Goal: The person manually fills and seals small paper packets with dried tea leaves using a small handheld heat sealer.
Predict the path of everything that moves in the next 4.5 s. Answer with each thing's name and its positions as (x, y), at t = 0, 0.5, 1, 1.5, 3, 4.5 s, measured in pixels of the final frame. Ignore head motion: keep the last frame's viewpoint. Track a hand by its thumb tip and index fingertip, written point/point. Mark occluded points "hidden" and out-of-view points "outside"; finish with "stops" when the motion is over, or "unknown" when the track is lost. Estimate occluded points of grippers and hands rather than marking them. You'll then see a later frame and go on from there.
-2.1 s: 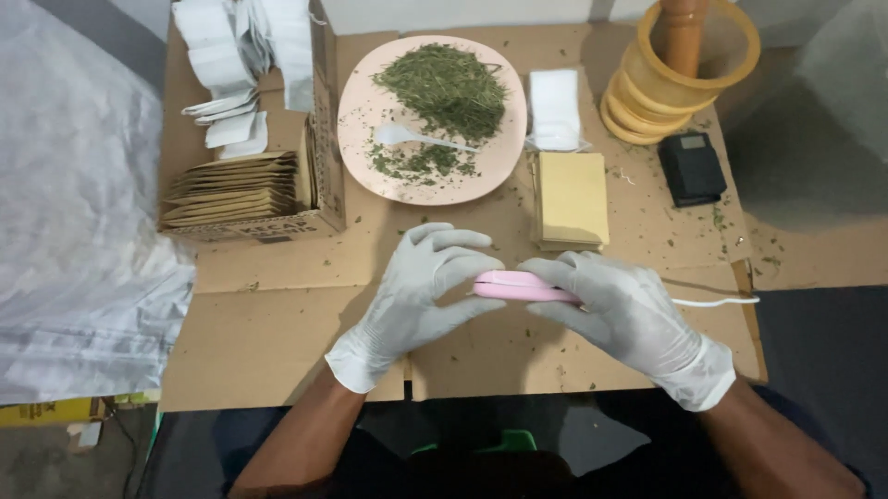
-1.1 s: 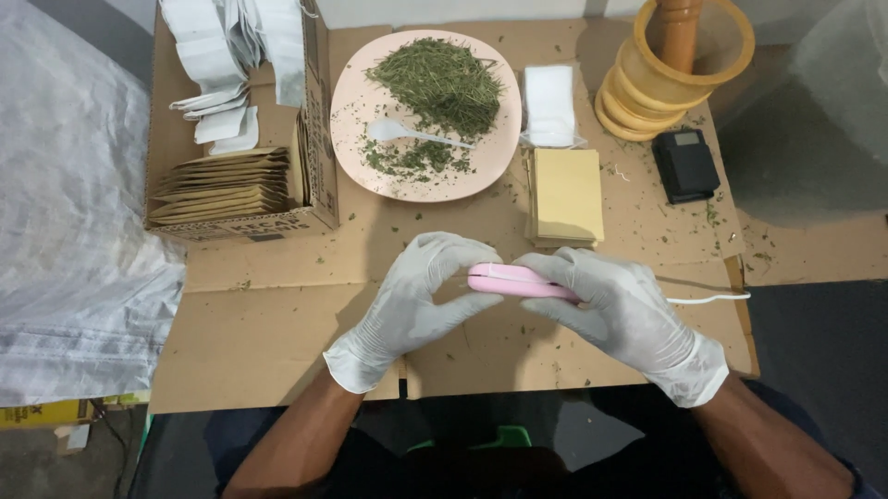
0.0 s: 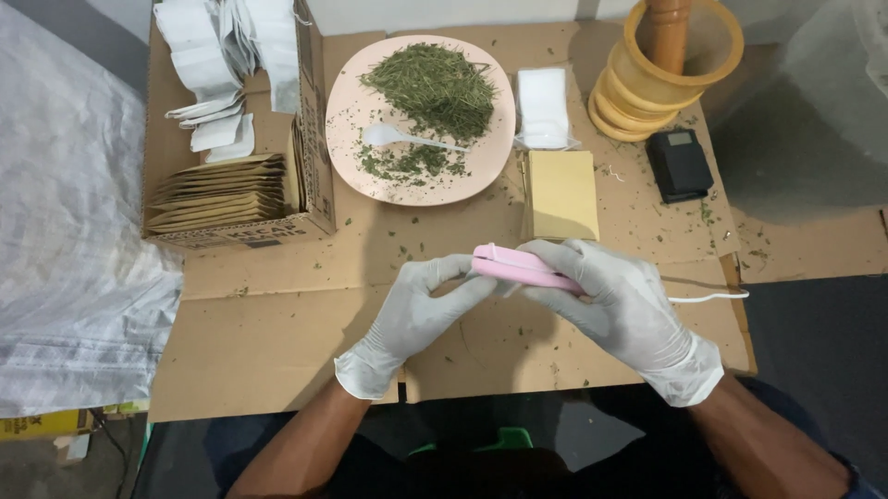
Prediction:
left hand: (499, 279)/(509, 271) (491, 284)/(503, 276) (504, 286)/(517, 275) (505, 287)/(517, 279) (501, 287)/(510, 285) (485, 279)/(493, 293)
right hand: (531, 291)/(525, 250) (531, 288)/(526, 248) (533, 287)/(526, 249) (529, 291)/(523, 251) (526, 289)/(510, 255) (530, 286)/(519, 229)

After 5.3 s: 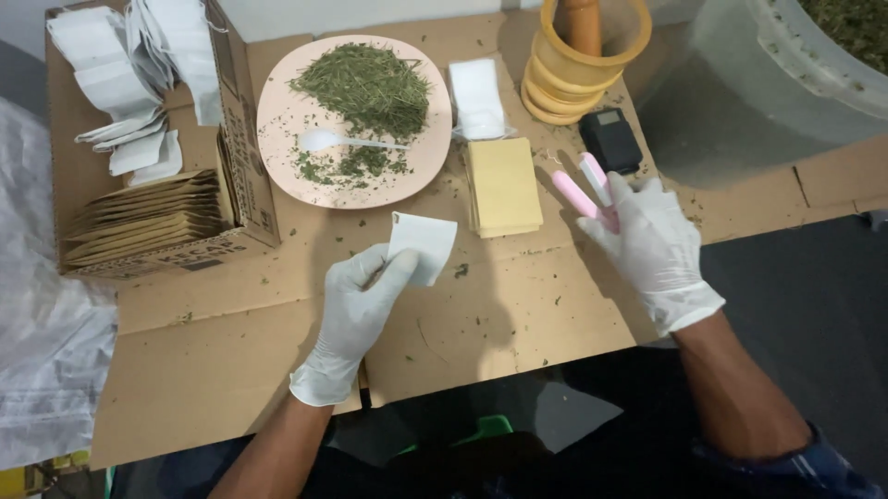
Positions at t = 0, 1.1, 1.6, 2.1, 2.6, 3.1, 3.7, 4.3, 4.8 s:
pink handheld heat sealer: (604, 211) (574, 230) stops
white tea bag: (420, 249) (408, 240) (407, 238) (420, 264) (425, 264) (439, 274) (413, 277) (417, 295) (464, 234)
brown paper packet: (505, 183) (505, 183) (505, 189) (475, 196) (435, 273) (425, 264) (417, 280) (420, 316) (402, 267)
left hand: (409, 258)/(419, 266) (397, 251)/(408, 258) (395, 250)/(407, 255) (415, 278)/(423, 273) (410, 281)/(415, 275) (421, 294)/(432, 282) (413, 287)/(420, 270) (413, 288)/(408, 319) (391, 268)/(405, 274)
right hand: (582, 230)/(606, 186) (505, 242)/(503, 204) (510, 234)/(518, 217) (505, 186)/(508, 160) (467, 249)/(461, 238) (416, 285)/(378, 230) (423, 271)/(384, 217) (449, 280)/(405, 274) (504, 227)/(490, 227)

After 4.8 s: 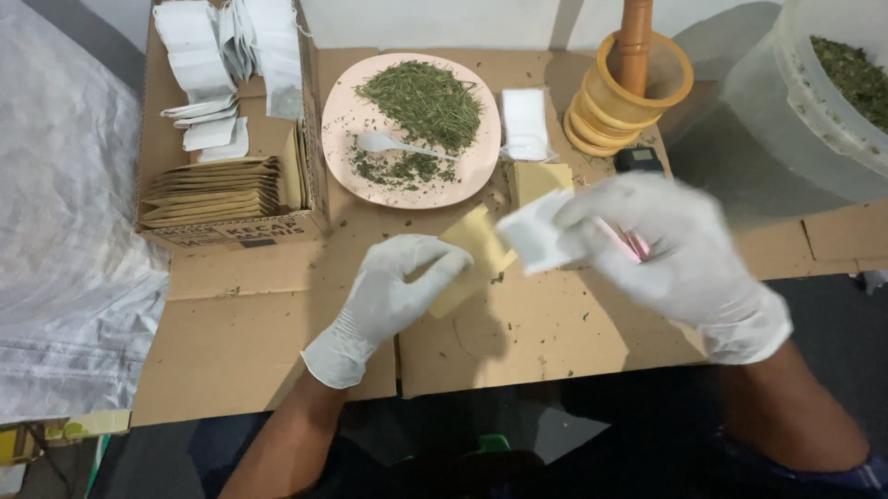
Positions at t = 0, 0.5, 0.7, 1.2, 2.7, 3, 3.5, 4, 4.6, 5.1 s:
white tea bag: (541, 231) (494, 302) (500, 285) hidden (515, 308) hidden hidden hidden (530, 249) (507, 243)
brown paper packet: (469, 259) (476, 267) (473, 251) (461, 236) (485, 277) (501, 297) (502, 294) (486, 292) (470, 274) (467, 268)
left hand: (460, 259)/(468, 267) (452, 264)/(447, 293) (453, 249)/(441, 256) (461, 255)/(443, 268) (477, 304)/(506, 225) (500, 333)/(528, 258) (500, 325)/(527, 252) (496, 320)/(497, 258) (503, 303)/(471, 229) (504, 306)/(467, 215)
right hand: (583, 227)/(564, 228) (504, 280)/(496, 266) (501, 265)/(499, 257) (466, 272)/(481, 275) (501, 280)/(521, 272) (521, 287)/(509, 279) (508, 289)/(489, 254) (510, 299)/(507, 266) (541, 245)/(537, 229) (511, 231)/(501, 210)

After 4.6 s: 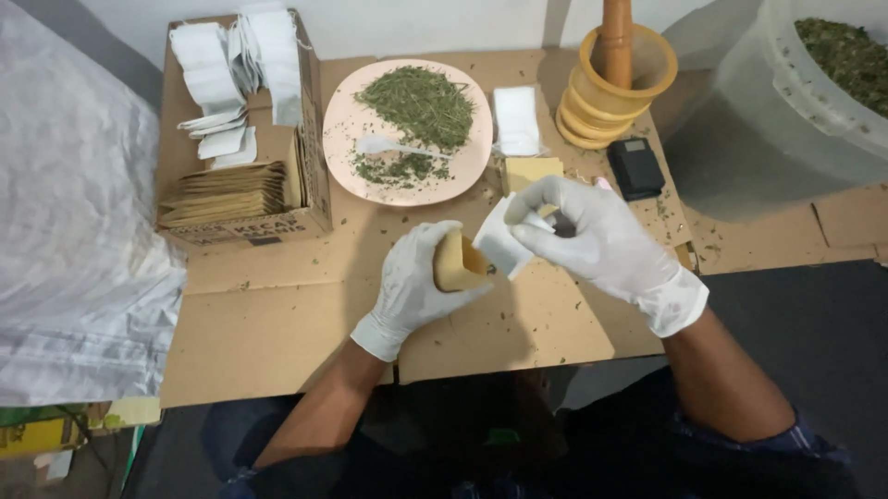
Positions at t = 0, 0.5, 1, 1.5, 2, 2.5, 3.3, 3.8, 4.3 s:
white tea bag: (508, 236) (483, 230) (474, 222) (463, 216) (447, 223) (455, 211) (442, 223) hidden hidden
brown paper packet: (458, 263) (454, 257) (448, 249) (446, 243) (431, 242) (436, 242) (430, 240) (427, 243) (422, 246)
left hand: (491, 291)/(457, 220) (491, 293)/(452, 208) (489, 276)/(436, 181) (485, 281)/(425, 185) (468, 260)/(418, 193) (466, 259)/(418, 199) (462, 252)/(416, 200) (443, 248)/(420, 209) (439, 242)/(414, 209)
right hand: (517, 231)/(515, 217) (486, 218)/(477, 199) (466, 222)/(467, 191) (453, 221)/(454, 191) (443, 240)/(434, 212) (449, 215)/(448, 190) (447, 232)/(448, 220) (435, 257)/(442, 243) (414, 273)/(443, 274)

